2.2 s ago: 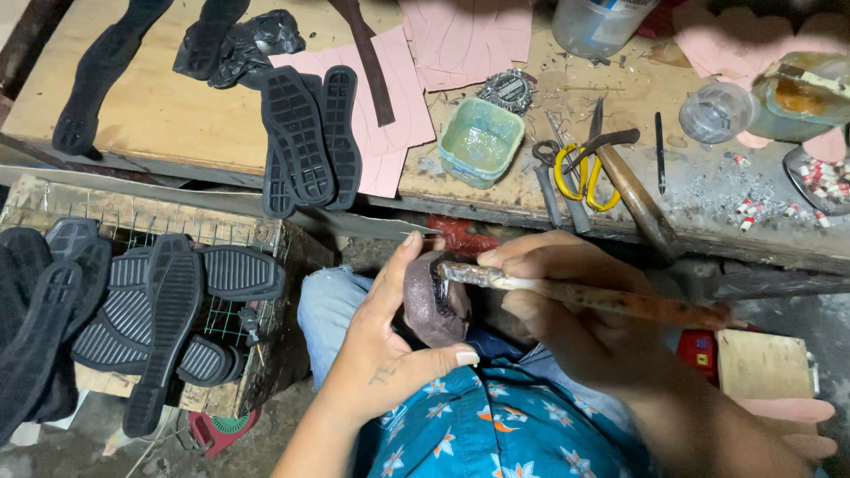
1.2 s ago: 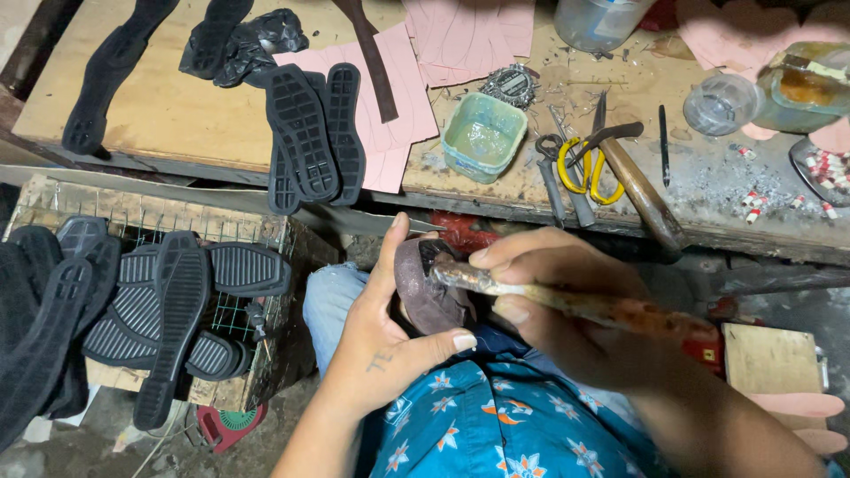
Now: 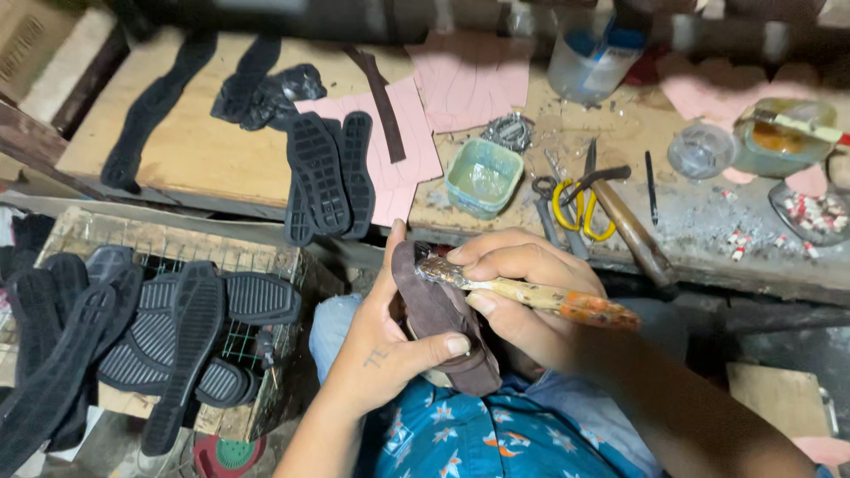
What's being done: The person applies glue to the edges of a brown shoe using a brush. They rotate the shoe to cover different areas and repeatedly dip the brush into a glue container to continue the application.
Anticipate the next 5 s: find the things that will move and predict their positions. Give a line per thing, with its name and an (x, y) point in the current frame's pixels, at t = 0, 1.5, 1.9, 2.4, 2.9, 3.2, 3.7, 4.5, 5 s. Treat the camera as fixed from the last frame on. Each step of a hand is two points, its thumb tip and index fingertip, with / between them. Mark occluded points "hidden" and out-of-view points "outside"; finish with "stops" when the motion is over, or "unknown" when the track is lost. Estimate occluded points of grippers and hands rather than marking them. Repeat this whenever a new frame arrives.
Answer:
brown shoe on a last: (441, 316) (453, 360) (446, 355) (443, 359) (433, 345) (430, 342) (430, 336) (411, 328) (393, 331)
orange-tipped glue brush: (527, 293) (533, 311) (556, 337) (525, 353) (563, 335) (568, 333) (580, 319) (566, 301) (510, 148)
left hand: (461, 346)/(409, 230) (442, 350)/(397, 208) (421, 364)/(408, 209) (419, 364)/(404, 212) (417, 369)/(404, 213) (429, 383)/(413, 218) (442, 382)/(416, 219) (433, 378)/(403, 225) (297, 268)/(369, 246)
right hand: (485, 301)/(478, 278) (489, 310)/(486, 279) (499, 328)/(502, 293) (469, 336)/(467, 308) (491, 344)/(494, 317) (497, 339)/(495, 312) (505, 329)/(510, 299) (491, 311)/(496, 286) (486, 170)/(494, 153)

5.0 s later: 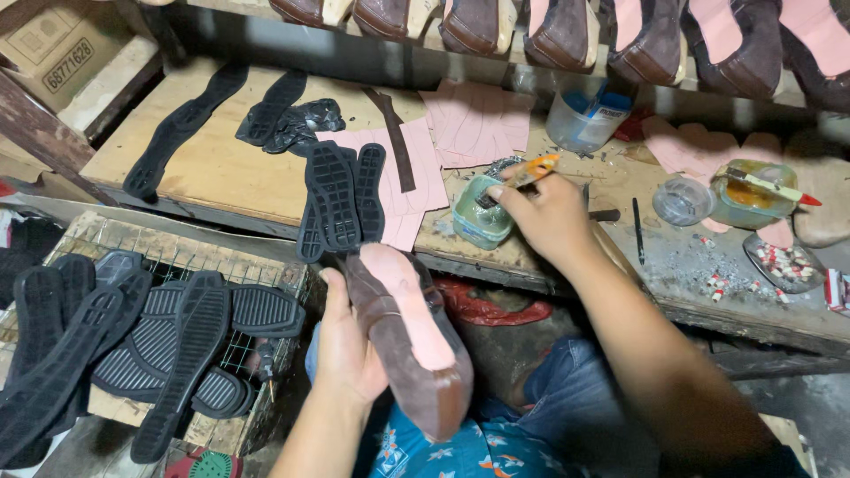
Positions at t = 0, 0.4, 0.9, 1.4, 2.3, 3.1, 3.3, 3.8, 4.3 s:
brown shoe on a last: (406, 335) (383, 366) (384, 355) (409, 331) (516, 341) (559, 338) (560, 342) (535, 346) (532, 342)
orange-tipped glue brush: (519, 179) (484, 196) (511, 183) (547, 193) (659, 230) (713, 267) (705, 289) (714, 283) (698, 292)
left hand: (324, 270)/(390, 256) (321, 303)/(391, 302) (327, 302)/(398, 294) (367, 275)/(423, 272) (482, 292)/(507, 280) (548, 313)/(543, 257) (555, 329)/(537, 257) (545, 350)/(515, 262) (535, 340)/(507, 260)
right hand: (497, 197)/(505, 183) (476, 213)/(482, 196) (499, 200)/(506, 191) (533, 197)/(535, 202) (631, 236)/(626, 215) (647, 266)/(662, 242) (647, 279)/(669, 255) (641, 278)/(664, 253) (627, 284)/(650, 257)

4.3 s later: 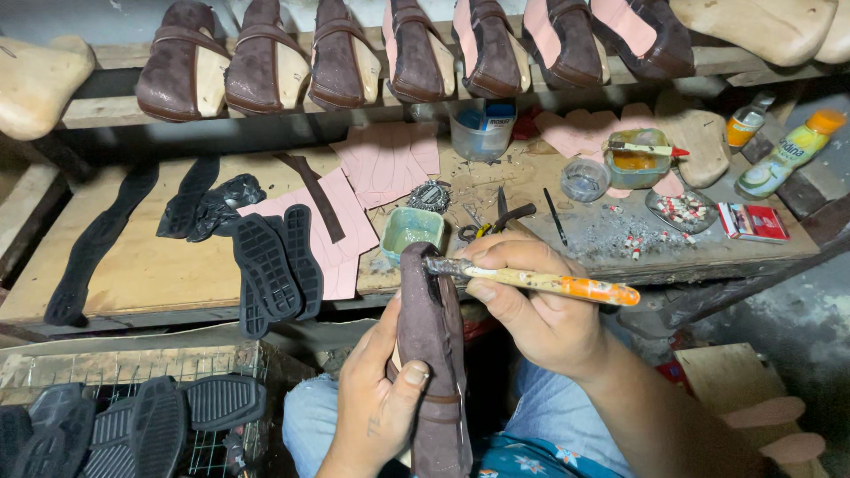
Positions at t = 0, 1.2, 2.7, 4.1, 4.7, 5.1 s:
brown shoe on a last: (432, 361) (428, 357) (430, 356) (372, 467) (334, 431) (344, 419)
orange-tipped glue brush: (530, 280) (513, 283) (504, 332) (436, 390) (398, 366) (405, 350)
left hand: (426, 360)/(399, 292) (417, 348)/(398, 286) (393, 320)/(409, 278) (312, 414)/(368, 364) (286, 378)/(336, 338) (298, 369)/(344, 328)
right hand: (479, 289)/(485, 263) (465, 289)/(469, 265) (461, 326)/(469, 300) (386, 395)/(383, 370) (355, 376)/(349, 355) (362, 357)/(358, 335)

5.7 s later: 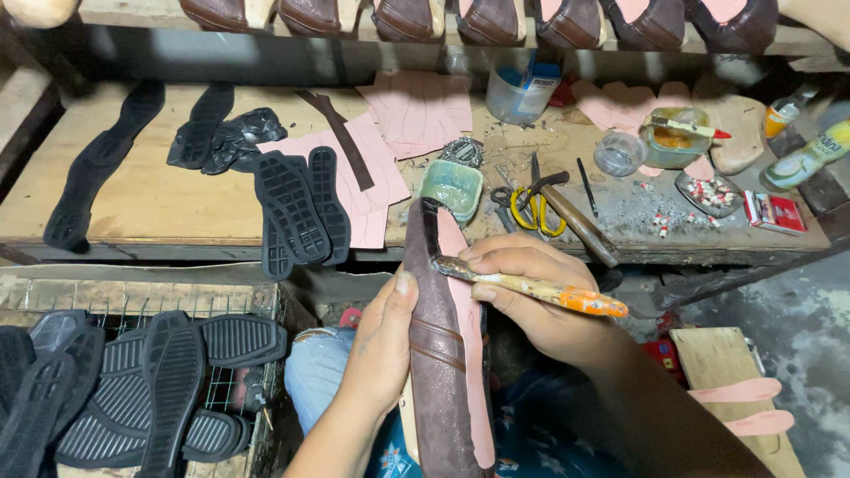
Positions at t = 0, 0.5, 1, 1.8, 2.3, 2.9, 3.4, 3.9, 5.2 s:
brown shoe on a last: (445, 339) (445, 338) (452, 343) (446, 343) (440, 337) (436, 328) (443, 344) (406, 351) (389, 350)
orange-tipped glue brush: (529, 287) (538, 307) (545, 292) (541, 311) (543, 323) (555, 334) (540, 277) (482, 161) (500, 277)
left hand: (404, 277)/(442, 262) (398, 275)/(440, 275) (418, 288)/(439, 253) (401, 279)/(438, 271) (391, 279)/(428, 272) (389, 281)/(411, 245) (399, 292)/(434, 273) (344, 306)/(394, 295) (345, 337)/(376, 292)
right hand: (480, 292)/(476, 271) (490, 315)/(485, 293) (500, 292)/(496, 272) (495, 314)/(486, 295) (500, 327)/(489, 312) (505, 343)/(495, 331) (491, 298)/(485, 283) (471, 178)/(486, 168) (484, 303)/(478, 280)

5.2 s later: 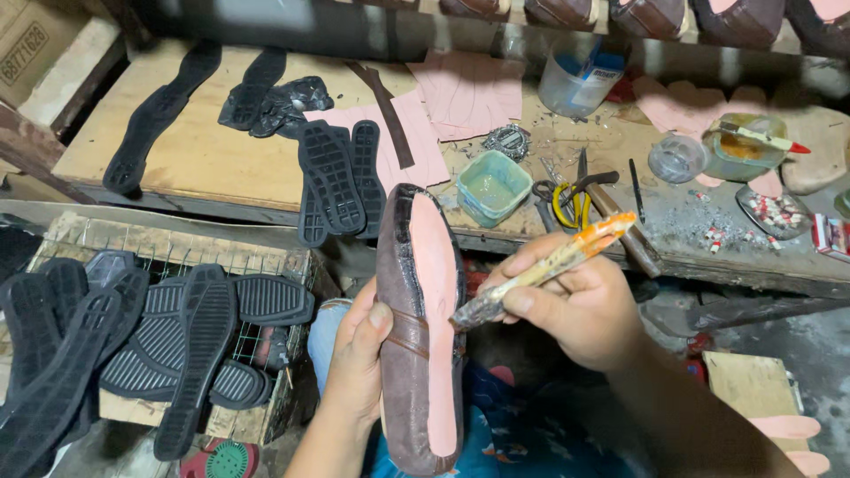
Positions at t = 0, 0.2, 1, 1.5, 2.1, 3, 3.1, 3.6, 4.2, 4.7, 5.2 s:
brown shoe on a last: (420, 328) (425, 336) (417, 325) (384, 336) (401, 327) (451, 333) (453, 333) (447, 326) (450, 325) (450, 326) (446, 319)
orange-tipped glue brush: (543, 270) (526, 291) (552, 308) (493, 172) (557, 179) (559, 292) (560, 293) (556, 299) (564, 309) (561, 318) (567, 303)
left hand: (379, 309)/(411, 270) (387, 318)/(416, 267) (381, 306)/(405, 268) (339, 312)/(375, 290) (358, 300)/(393, 278) (420, 312)/(440, 274) (421, 313)/(441, 274) (418, 307)/(433, 269) (420, 297)/(432, 270) (421, 298)/(430, 267) (414, 291)/(425, 265)
right hand: (522, 294)/(519, 271) (500, 325)/(498, 294) (503, 313)/(507, 296) (480, 182)/(490, 171) (544, 182)/(536, 185) (517, 322)/(514, 301) (516, 328)/(506, 314) (508, 327)/(495, 317) (519, 336)/(511, 334) (510, 340)/(498, 326) (516, 323)/(517, 305)

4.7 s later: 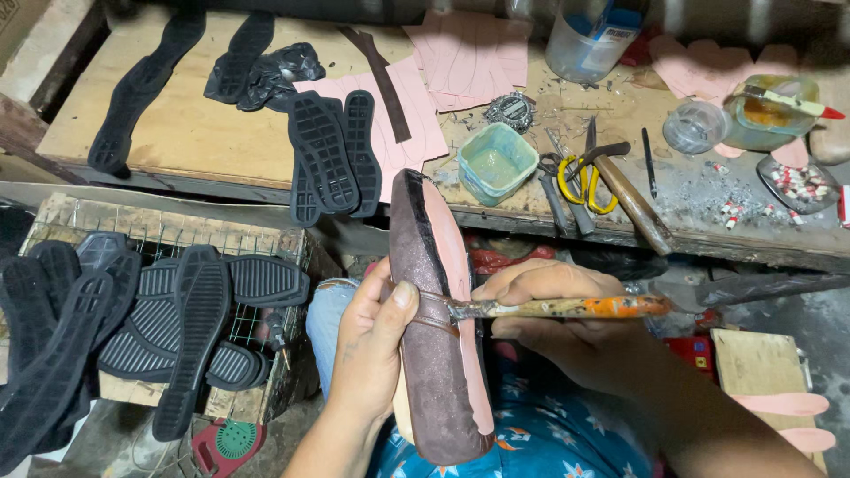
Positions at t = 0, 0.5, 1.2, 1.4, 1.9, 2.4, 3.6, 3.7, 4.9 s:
brown shoe on a last: (440, 315) (435, 308) (436, 302) (439, 301) (441, 301) (441, 303) (435, 288) (435, 289) (441, 283)
orange-tipped glue brush: (559, 308) (566, 291) (575, 296) (575, 317) (580, 316) (584, 324) (589, 353) (564, 383) (588, 338)
left hand: (407, 286)/(419, 251) (399, 278)/(413, 248) (404, 276)/(412, 241) (405, 272)/(415, 239) (410, 277)/(418, 238) (413, 280)/(417, 240) (414, 275)/(410, 231) (411, 270)/(412, 229) (417, 264)/(420, 224)
right hand: (503, 332)/(490, 316) (511, 312)/(512, 293) (527, 319)/(535, 295) (516, 332)/(518, 313) (524, 346)/(530, 316) (530, 351)/(529, 336) (524, 358)/(535, 328) (511, 374)/(520, 346) (526, 354)/(529, 326)

